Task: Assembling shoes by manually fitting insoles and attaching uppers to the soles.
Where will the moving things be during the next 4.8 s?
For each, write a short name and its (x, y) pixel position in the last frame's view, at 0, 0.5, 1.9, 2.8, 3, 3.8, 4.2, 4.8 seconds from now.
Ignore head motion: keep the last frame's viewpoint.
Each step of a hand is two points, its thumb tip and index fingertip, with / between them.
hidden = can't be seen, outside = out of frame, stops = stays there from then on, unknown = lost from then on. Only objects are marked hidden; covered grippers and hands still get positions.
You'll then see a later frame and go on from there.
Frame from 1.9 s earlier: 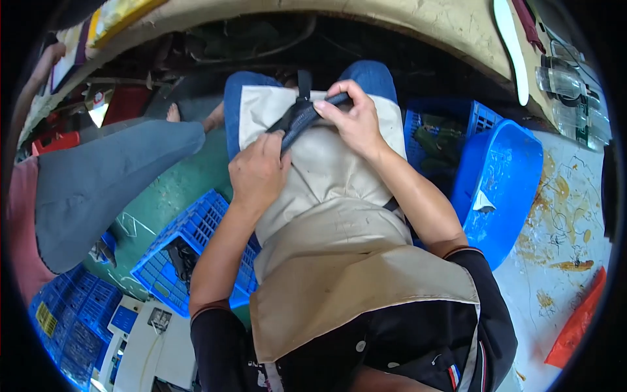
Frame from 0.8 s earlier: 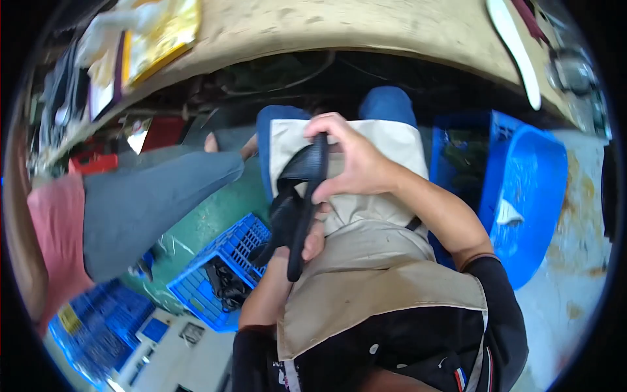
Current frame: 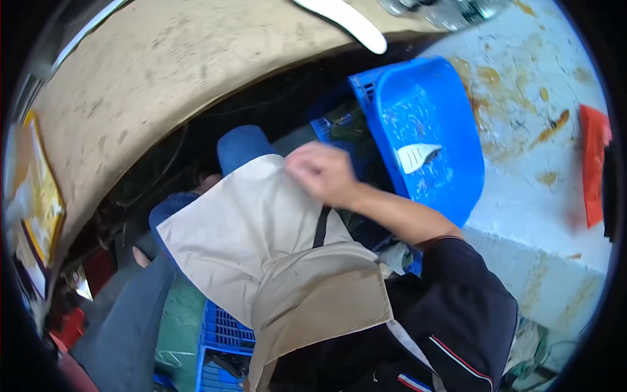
black sandal upper with white insole underside: (418, 157) (439, 147) hidden (234, 243) (209, 251) (182, 246) (210, 259) (243, 259)
black sole with white inner face: (343, 17) (343, 17) (324, 11) (296, 169) (263, 227) (237, 234) (247, 258) (269, 282)
left hand: (208, 346)/(209, 337) (176, 260)/(168, 243) (395, 291)/(406, 260) (191, 236)/(177, 215) (174, 257)/(180, 232) (174, 264)/(178, 239) (191, 288)/(201, 259) (233, 314)/(225, 274)
right hand: (298, 168)/(295, 164) (435, 154)/(436, 150) (356, 10)/(340, 14) (329, 184)/(291, 163) (285, 226)/(265, 222) (246, 235)/(254, 230) (263, 259)/(274, 242) (274, 285)/(283, 264)

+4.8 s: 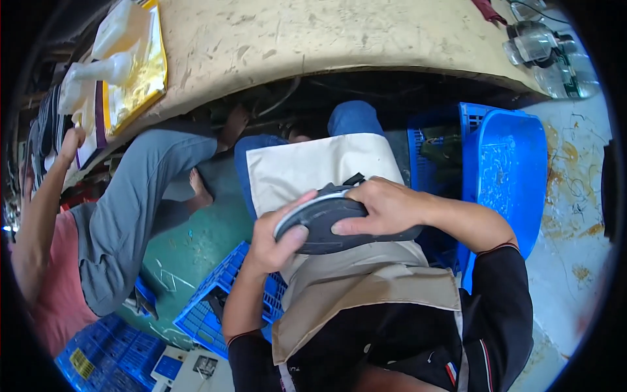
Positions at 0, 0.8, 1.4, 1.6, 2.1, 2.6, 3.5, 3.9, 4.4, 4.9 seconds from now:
black sandal upper with white insole underside: (328, 194) (306, 184) (295, 179) (292, 180) (280, 182) (268, 191) (315, 178) (337, 153) (292, 139) (314, 191)
black sole with white inner face: (338, 223) (344, 195) (334, 183) (332, 185) (316, 181) (303, 186) (339, 172) (358, 169) (270, 131) (294, 187)
left hand: (300, 230)/(309, 196) (268, 165)/(295, 156) (260, 162)/(279, 150) (261, 161)/(279, 149) (255, 160)/(268, 148) (248, 167)/(260, 154) (306, 163)/(317, 157) (332, 173)/(323, 153) (277, 148)/(256, 126) (295, 172)/(289, 152)
right hand: (343, 227)/(356, 215) (345, 192)/(330, 169) (336, 182)/(320, 143) (334, 181)/(318, 144) (320, 184)/(304, 146) (311, 192)/(297, 146) (335, 177)/(334, 131) (350, 185)/(362, 121) (316, 178)/(314, 128) (309, 158)/(305, 156)

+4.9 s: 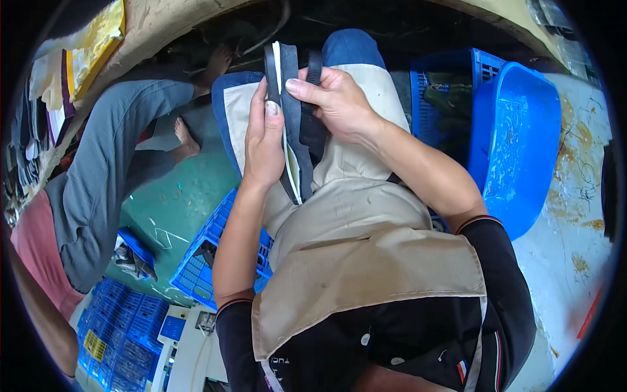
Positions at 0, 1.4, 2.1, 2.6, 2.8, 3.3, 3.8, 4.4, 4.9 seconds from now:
black sandal upper with white insole underside: (302, 132) (291, 129) (305, 126) (293, 130) (278, 129) (284, 116) (317, 126) (338, 119) (358, 127)
black sole with white inner face: (277, 127) (267, 61) hidden hidden hidden hidden hidden hidden hidden
left hand: (278, 110)/(271, 87) (250, 101)/(235, 74) (246, 73)/(264, 75) (239, 74)/(255, 77) (228, 79)/(243, 83) (229, 67)/(248, 69) (287, 47)/(290, 87) (314, 66)/(323, 92) (323, 137)/(324, 133)
right hand: (294, 91)/(290, 90) (296, 80)/(282, 52) (298, 41)/(306, 65) (260, 44)/(293, 71) (229, 48)/(271, 78) (251, 53)/(266, 83) (306, 90)/(311, 94) (339, 90)/(338, 84) (374, 91)/(364, 84)

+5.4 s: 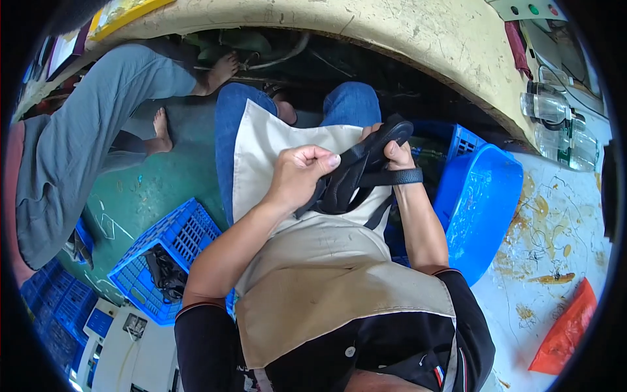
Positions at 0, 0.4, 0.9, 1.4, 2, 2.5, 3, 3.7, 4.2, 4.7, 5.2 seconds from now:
black sandal upper with white insole underside: (357, 171) (359, 177) (362, 184) (350, 167) (287, 218) (309, 226) (284, 118) (289, 160) (278, 147) (270, 162) (256, 178)
left hand: (335, 164)/(338, 162) (346, 165)/(348, 165) (352, 166)/(356, 163) (328, 173)/(326, 164) (251, 153)/(260, 166) (284, 189)/(266, 177) (207, 212)/(203, 215) (241, 106)/(241, 99) (235, 81)/(254, 86) (213, 106)/(242, 107) (179, 131)/(217, 111)
right hand: (385, 146)/(371, 146) (389, 155)/(375, 155) (381, 166)/(368, 155) (349, 155)/(350, 149) (268, 204)/(280, 177) (289, 208)/(295, 187) (378, 99)/(345, 54) (288, 95)/(287, 87) (281, 78)/(292, 100) (245, 78)/(279, 108) (245, 115)/(270, 142)

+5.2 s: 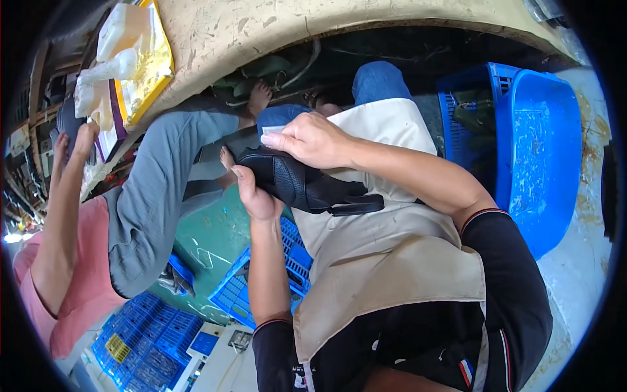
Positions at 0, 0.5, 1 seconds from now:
black sandal upper with white insole underside: (301, 183) (297, 201) (308, 211)
black sole with white inner face: hidden (288, 182) (297, 196)
left hand: (225, 167)/(252, 139) (213, 205)/(252, 171) (224, 191)/(264, 165)
right hand: (266, 139)/(301, 150) (291, 169)/(309, 182) (303, 192)/(312, 191)

